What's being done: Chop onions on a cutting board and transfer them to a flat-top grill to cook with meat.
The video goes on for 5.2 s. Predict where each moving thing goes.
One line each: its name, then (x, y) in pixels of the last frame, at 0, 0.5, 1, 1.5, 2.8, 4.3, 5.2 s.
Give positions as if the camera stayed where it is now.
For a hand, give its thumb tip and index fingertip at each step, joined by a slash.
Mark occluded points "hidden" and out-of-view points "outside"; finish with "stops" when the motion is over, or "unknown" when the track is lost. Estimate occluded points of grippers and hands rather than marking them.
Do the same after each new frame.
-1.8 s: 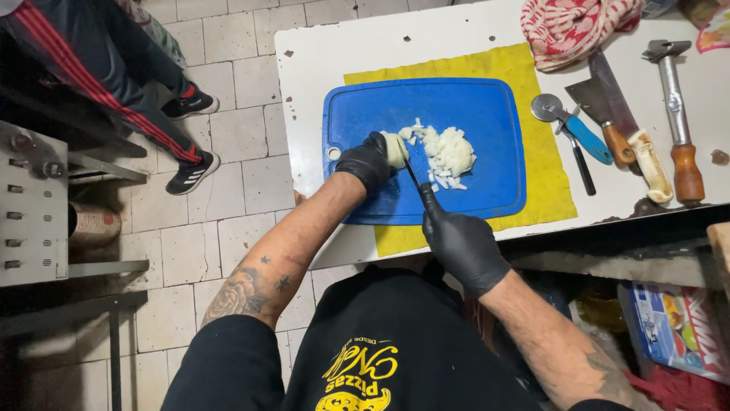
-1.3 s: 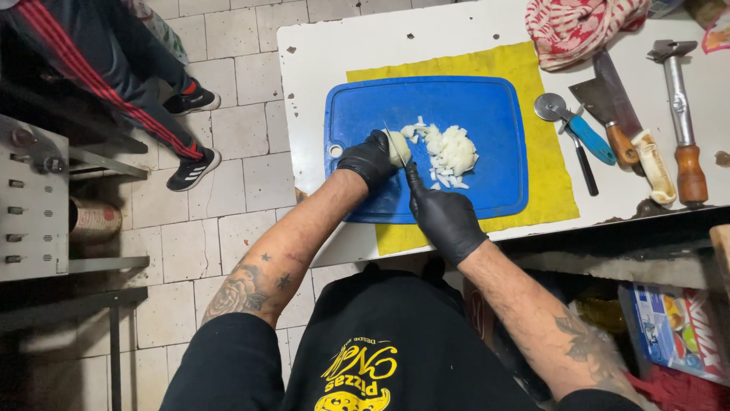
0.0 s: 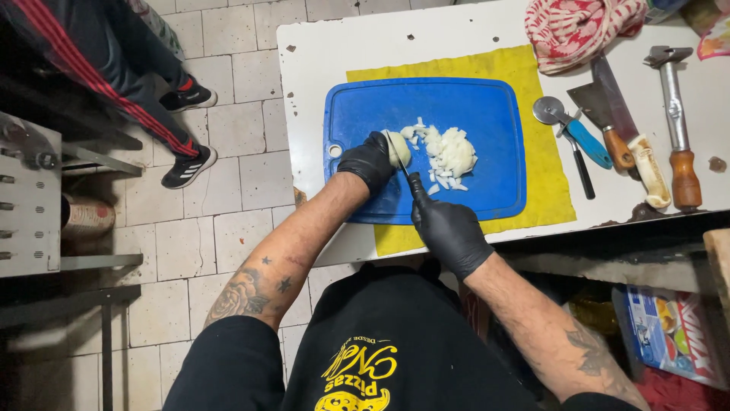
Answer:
small black-handled knife: (405, 171) (398, 162) (401, 169) (410, 171) (402, 162) (435, 163) (416, 167)
pile of chopped onion: (449, 154) (449, 154) (449, 154) (449, 154) (449, 154) (443, 136) (444, 132)
left hand: (392, 155)/(375, 138) (394, 159)/(373, 138) (384, 155)/(373, 131) (386, 156)/(376, 135) (386, 155)/(370, 131) (392, 154)/(386, 125) (394, 156)/(385, 130)
right hand: (416, 210)/(412, 172) (415, 199)/(405, 164) (419, 202)/(408, 166) (426, 215)/(417, 175) (422, 195)/(407, 156) (439, 197)/(434, 164) (425, 201)/(423, 162)

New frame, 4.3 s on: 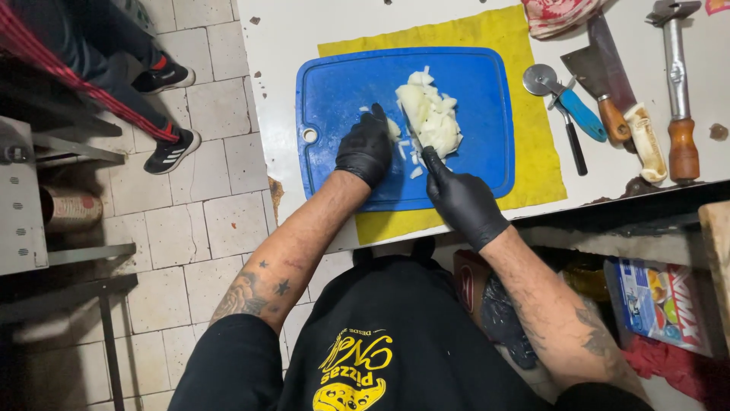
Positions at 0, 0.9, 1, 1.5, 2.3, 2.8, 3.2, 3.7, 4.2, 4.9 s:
blue cutting board: (405, 129) (405, 129) (405, 129) (405, 129) (405, 129) (405, 129) (405, 129) (405, 129) (407, 123) (389, 144)
small black-handled knife: (424, 146) (404, 152) (400, 146) (406, 152) (396, 148) (405, 164) (395, 152) (440, 170) (490, 130) (483, 129)
pile of chopped onion: (431, 119) (430, 118) (430, 118) (430, 118) (430, 118) (430, 118) (430, 118) (430, 118) (430, 118) (407, 139)
left hand: (380, 136)/(372, 104) (383, 138)/(371, 109) (383, 137)/(371, 109) (383, 142)/(370, 109) (375, 135)/(375, 122) (374, 136)/(373, 120) (377, 134)/(376, 125) (388, 132)/(386, 133) (329, 138)/(320, 129) (299, 148)/(302, 164)
right hand: (430, 182)/(424, 147) (415, 187)/(411, 146) (408, 181)/(404, 142) (418, 190)/(413, 150) (408, 183)/(402, 142) (416, 198)/(411, 161) (402, 187)/(398, 150) (458, 194)/(447, 165) (503, 161)/(508, 146) (505, 152)/(493, 156)

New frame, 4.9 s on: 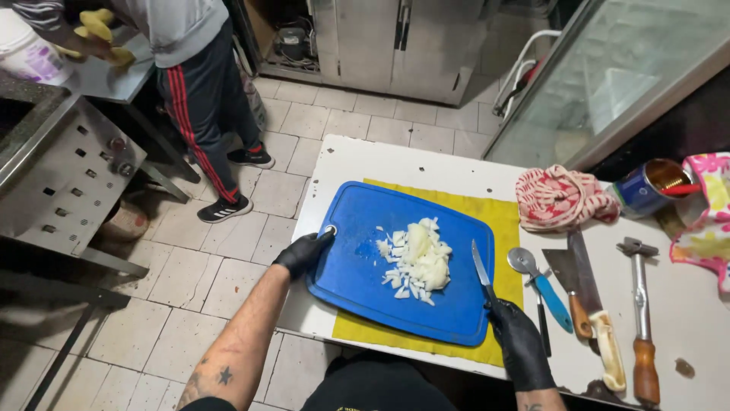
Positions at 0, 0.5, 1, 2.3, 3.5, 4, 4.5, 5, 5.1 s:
blue cutting board: (403, 260) (364, 279) (202, 307) outside outside outside outside outside outside
small black-handled knife: (484, 279) (464, 259) hidden outside outside outside outside outside outside
pile of chopped onion: (417, 259) (367, 278) (121, 350) outside outside outside outside outside outside
left hand: (332, 235)/(328, 248) (263, 297)/(275, 281) outside/(149, 403) outside outside outside outside outside outside
right hand: (497, 305)/(487, 305) (484, 284)/(471, 279) unknown

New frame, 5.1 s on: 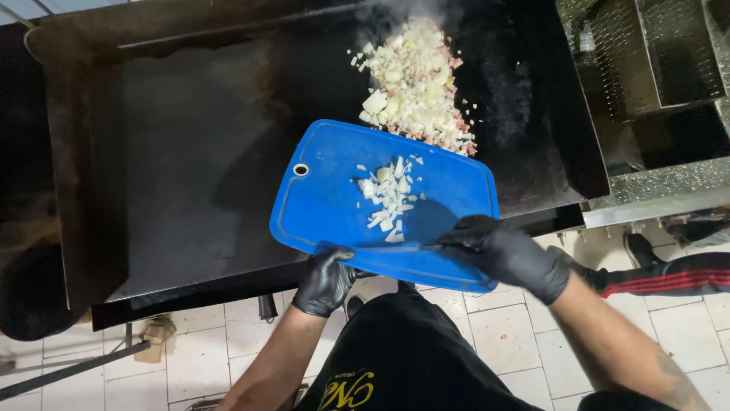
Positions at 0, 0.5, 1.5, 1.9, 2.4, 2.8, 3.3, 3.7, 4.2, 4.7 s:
blue cutting board: (387, 203) (390, 217) (382, 226) (390, 225) (400, 230) (399, 225) (395, 230) (380, 232) (357, 223) (327, 238)
small black-handled knife: (416, 247) (441, 172) (454, 164) (432, 197) (435, 171) (403, 224) (432, 182) (437, 166) (445, 158) (446, 112)
pile of chopped onion: (388, 195) (413, 153) (432, 123) (432, 123) (432, 123) (432, 123) (432, 123) (432, 123) (432, 123) hidden
diced meat and onion mix: (416, 85) (416, 85) (416, 85) (416, 85) (416, 85) (416, 85) (416, 85) (416, 85) (416, 85) (438, 110)
left hand: (345, 251)/(356, 227) (343, 263)/(353, 248) (328, 269)/(341, 246) (337, 262)/(345, 252) (344, 264)/(344, 270) (341, 264)/(347, 267) (341, 266)/(343, 267) (325, 269)/(327, 270) (308, 270)/(310, 256) (281, 298)/(285, 280)
right hand: (454, 250)/(436, 237) (458, 189)/(454, 176) (480, 182)/(476, 170) (459, 218)/(446, 201) (443, 194)/(439, 182) (438, 235)/(430, 219) (444, 198)/(441, 187) (461, 187)/(455, 178) (464, 175)/(467, 169) (459, 119)/(464, 123)

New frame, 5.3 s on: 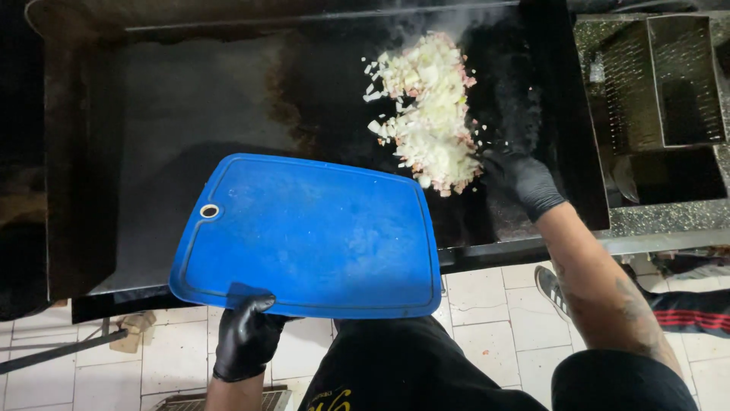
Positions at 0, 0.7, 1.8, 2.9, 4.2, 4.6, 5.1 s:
blue cutting board: (310, 236) (278, 267) (272, 262) (279, 255) (265, 271) (270, 276) (271, 279)
small black-handled knife: (473, 158) (439, 80) (449, 70) (459, 88) (417, 91) (410, 113) (435, 65)
diced meat and onion mix: (429, 112) (412, 123) (399, 124) (414, 120) (375, 111) (389, 112) (391, 116)
left hand: (260, 300)/(269, 286) (236, 336)/(239, 312) (231, 337)/(215, 302) (238, 325)/(221, 292) (231, 343)/(219, 313) (232, 352)/(216, 317) (235, 353)/(223, 327)
right hand: (485, 165)/(485, 154) (447, 82)/(451, 82) (470, 89)/(471, 89) (477, 93)/(483, 94) (431, 102)/(427, 95) (428, 109)/(423, 107) (451, 72)/(448, 65)

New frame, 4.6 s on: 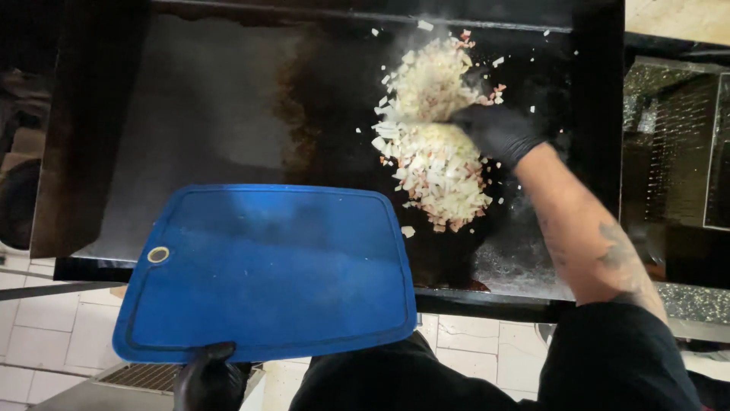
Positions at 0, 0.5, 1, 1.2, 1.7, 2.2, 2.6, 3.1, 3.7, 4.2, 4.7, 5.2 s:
blue cutting board: (271, 271) (271, 273) (274, 265) (277, 261) (282, 268) (290, 260) (297, 269) (308, 257) (300, 270) (301, 262) (287, 261) (296, 262)
small black-handled knife: (439, 121) (472, 73) (479, 170) (495, 147) (500, 153) (497, 158) (534, 111) (522, 189) (547, 161) (518, 199) (512, 192) (516, 114)
diced meat and onion mix: (435, 131) (429, 125) (439, 126) (445, 127) (449, 127) (446, 119) (470, 123) (477, 123) (474, 126) (476, 122) (477, 119) (471, 121)
left hand: (224, 348)/(210, 307) (226, 348)/(216, 316) (224, 340)/(220, 305) (230, 334)/(236, 308) (229, 340)/(235, 307) (234, 329)/(248, 303) (243, 337)/(249, 303) (251, 327)/(265, 304) (262, 350)/(251, 321) (249, 334)/(260, 313) (238, 333)/(244, 312) (245, 332)/(259, 305)
right hand: (459, 121)/(453, 116) (488, 83)/(485, 75) (499, 182)/(493, 168) (509, 153)/(505, 147) (513, 155)/(514, 154) (507, 167)/(502, 156) (554, 120)/(557, 123) (534, 204)/(531, 190) (562, 182)/(561, 172) (527, 213)/(526, 202) (528, 202)/(525, 196) (531, 125)/(529, 115)

